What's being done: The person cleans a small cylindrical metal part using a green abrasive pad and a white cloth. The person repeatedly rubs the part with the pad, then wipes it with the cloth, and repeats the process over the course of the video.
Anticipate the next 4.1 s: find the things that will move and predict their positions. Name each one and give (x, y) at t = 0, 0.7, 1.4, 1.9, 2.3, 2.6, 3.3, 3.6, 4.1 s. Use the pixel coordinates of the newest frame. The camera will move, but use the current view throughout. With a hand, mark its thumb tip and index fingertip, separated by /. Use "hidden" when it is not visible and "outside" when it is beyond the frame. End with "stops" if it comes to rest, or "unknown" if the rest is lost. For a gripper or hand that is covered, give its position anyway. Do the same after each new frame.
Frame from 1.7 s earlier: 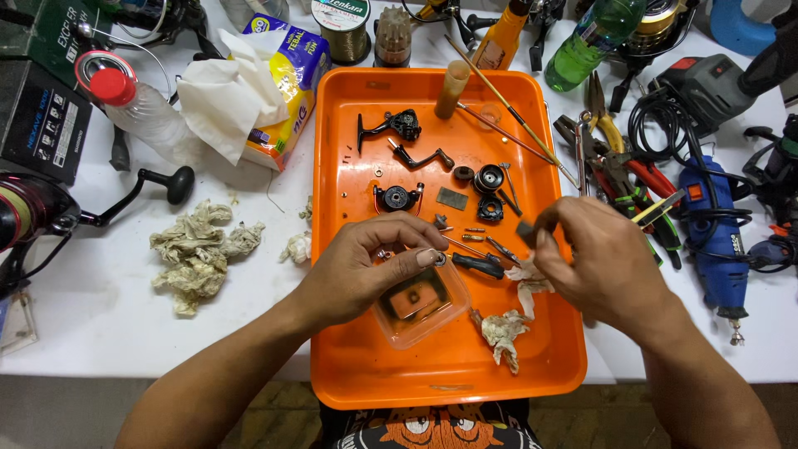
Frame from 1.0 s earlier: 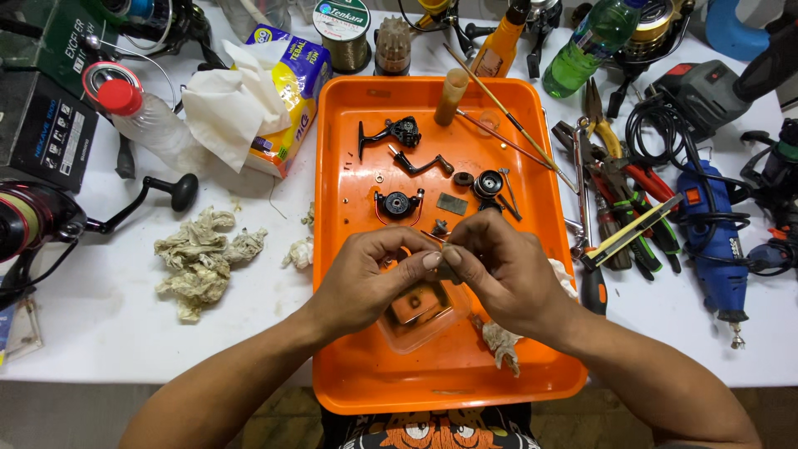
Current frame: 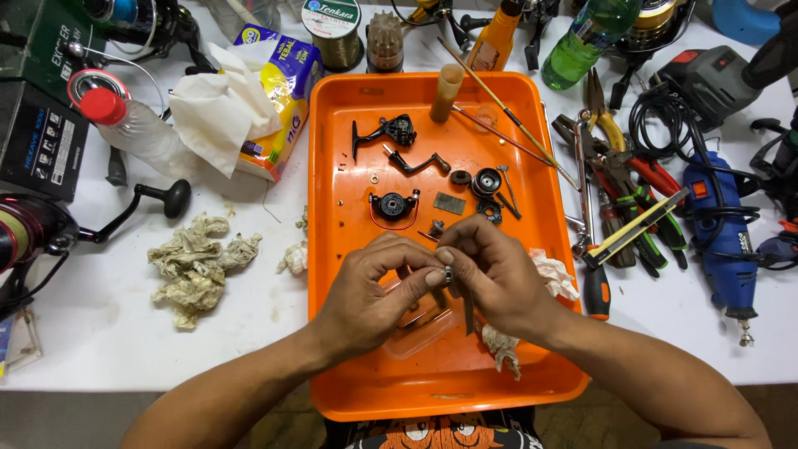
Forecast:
dark green abrasive pad: (459, 282) (441, 259) (446, 273) (438, 268) (434, 266) (437, 264) (461, 278) (461, 278) (455, 272)
left hand: (439, 272)/(441, 273) (431, 258)/(433, 262) (444, 276)/(439, 263) (447, 291)/(435, 272) (451, 297)/(440, 274) stops
right hand: (445, 251)/(439, 246) (444, 253)/(443, 225) (437, 260)/(445, 278) (440, 263)/(448, 277) (441, 266)/(450, 277) (439, 265)/(447, 276) (446, 262)/(448, 274) (444, 260)/(450, 273) (445, 261)/(449, 267)

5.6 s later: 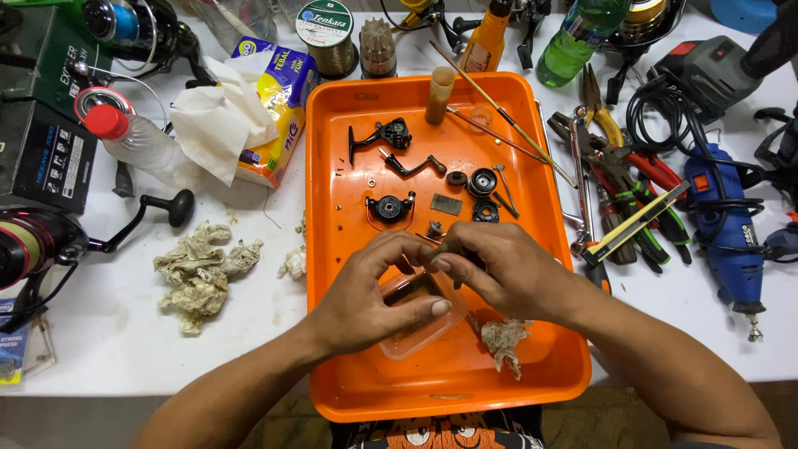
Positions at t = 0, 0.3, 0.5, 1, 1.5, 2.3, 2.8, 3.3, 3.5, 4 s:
dark green abrasive pad: (444, 253) (450, 251) (442, 253) (452, 238) (453, 234) (451, 233) (451, 259) (461, 266) (452, 255) (446, 264)
left hand: (448, 309)/(436, 265) (447, 310)/(438, 264) (448, 314)/(438, 267) (445, 327)/(451, 250) (444, 332)/(453, 241) (444, 329)/(453, 238) (426, 287)/(420, 230) (400, 265)/(392, 213) (400, 260)/(393, 213) (442, 281)/(431, 249)
right hand: (438, 252)/(451, 267) (436, 253)/(455, 268) (434, 250)/(458, 271) (450, 236)/(462, 249) (454, 228)/(445, 244) (448, 224)/(444, 234) (447, 238)/(445, 267) (448, 234)/(464, 275) (444, 242)/(452, 270) (435, 238)/(449, 288)

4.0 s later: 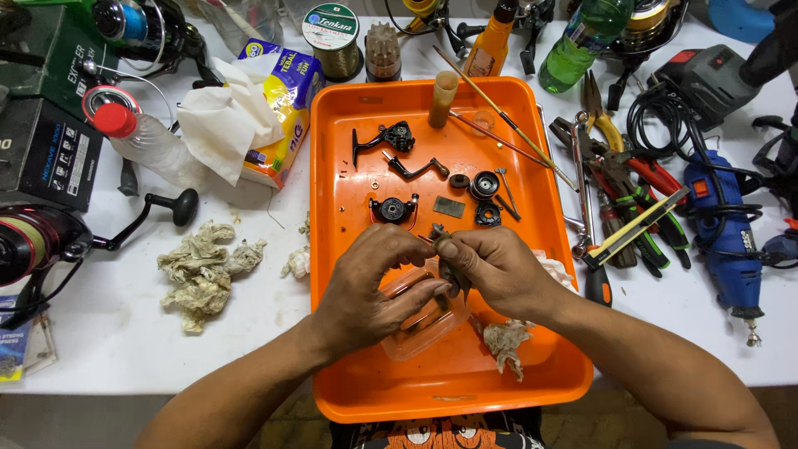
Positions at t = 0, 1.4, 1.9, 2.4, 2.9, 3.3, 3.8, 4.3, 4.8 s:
small cylindrical metal part: hidden (398, 228) (398, 234) (417, 250) hidden hidden hidden hidden (431, 272)
dark green abrasive pad: (450, 264) (415, 296) (433, 309) (457, 270) (423, 254) (422, 247) (423, 250) (422, 252) (429, 242)
left hand: (446, 282)/(435, 249) (397, 234)/(395, 218) (395, 241)/(396, 219) (414, 259)/(401, 210) (426, 280)/(409, 209) (431, 280)/(416, 211) (430, 276)/(408, 201) (435, 278)/(409, 204) (429, 284)/(403, 203)
right hand: (440, 239)/(453, 289) (441, 296)/(457, 305) (454, 329)/(462, 326) (478, 278)/(475, 284) (431, 271)/(438, 266) (431, 260)/(438, 272) (436, 261)/(441, 273) (432, 264)/(433, 278) (440, 258)/(434, 257)

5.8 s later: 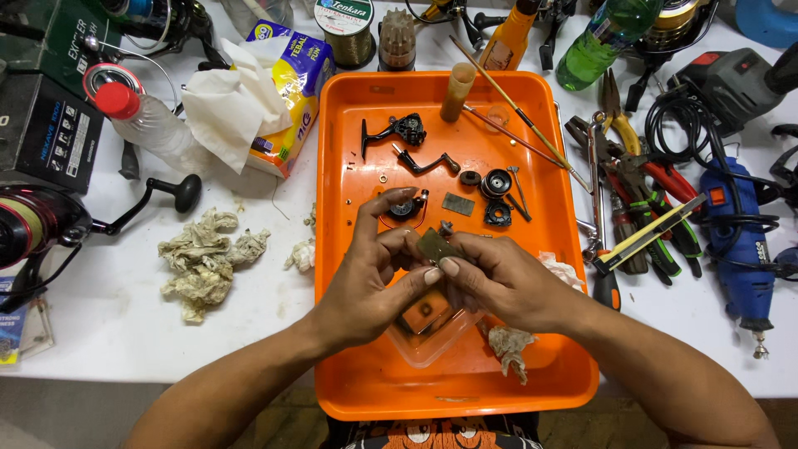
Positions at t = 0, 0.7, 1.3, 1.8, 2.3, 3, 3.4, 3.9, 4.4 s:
dark green abrasive pad: (435, 248) (440, 256) (438, 262) (439, 255) (428, 269) (451, 254) (437, 269) (439, 267) (459, 270)
left hand: (436, 273)/(413, 191) (440, 280)/(418, 189) (441, 286)/(430, 193) (442, 282)/(424, 191) (440, 296)/(436, 206) (442, 293)/(434, 200) (440, 288)/(430, 195) (441, 288)/(430, 198) (443, 290)/(435, 200)
right hand: (440, 259)/(446, 290) (444, 267)/(450, 298) (440, 275)/(455, 306) (443, 264)/(451, 302) (434, 278)/(456, 309) (466, 257)/(466, 300) (448, 275)/(449, 299) (448, 271)/(455, 306) (448, 276)/(457, 300)

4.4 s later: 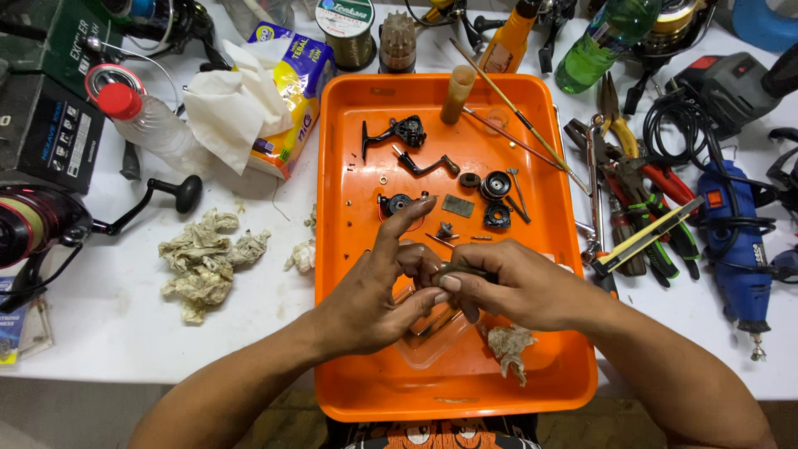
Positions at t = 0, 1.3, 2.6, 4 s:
dark green abrasive pad: (459, 271) (433, 271) (473, 232) (435, 272)
left hand: (442, 291)/(435, 201) (439, 288)/(434, 196) (435, 281)/(414, 186) (442, 287)/(418, 185)
right hand: (447, 277)/(456, 301) (437, 278)/(452, 301) (481, 241)/(469, 270) (438, 279)/(452, 296)

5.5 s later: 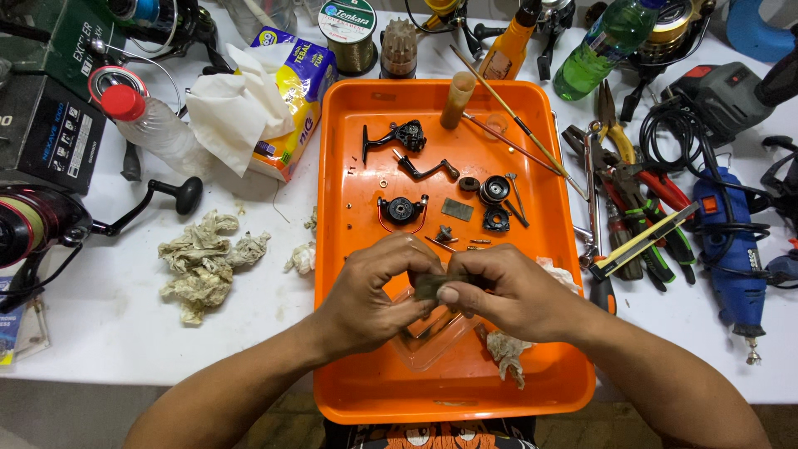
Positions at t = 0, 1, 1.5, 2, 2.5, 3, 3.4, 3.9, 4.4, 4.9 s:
dark green abrasive pad: (431, 286) (432, 287) (479, 257) (435, 290) (444, 293) (439, 292) (441, 295) (439, 290) (470, 252) (441, 280)
left hand: (447, 287)/(444, 279) (445, 296)/(448, 283) (443, 294)/(441, 281) (446, 299)/(446, 281) (441, 290)/(442, 284) (445, 287)/(446, 285) (449, 291)/(447, 286) (446, 292)/(444, 284) (434, 283)/(433, 267) (445, 284)/(446, 277)
right hand: (445, 290)/(452, 307) (442, 293)/(450, 315) (487, 264)/(474, 260) (444, 297)/(447, 302) (449, 298)/(445, 311) (443, 298)/(439, 310) (444, 299)/(445, 309) (445, 293)/(440, 308) (474, 261)/(463, 246) (444, 284)/(450, 288)

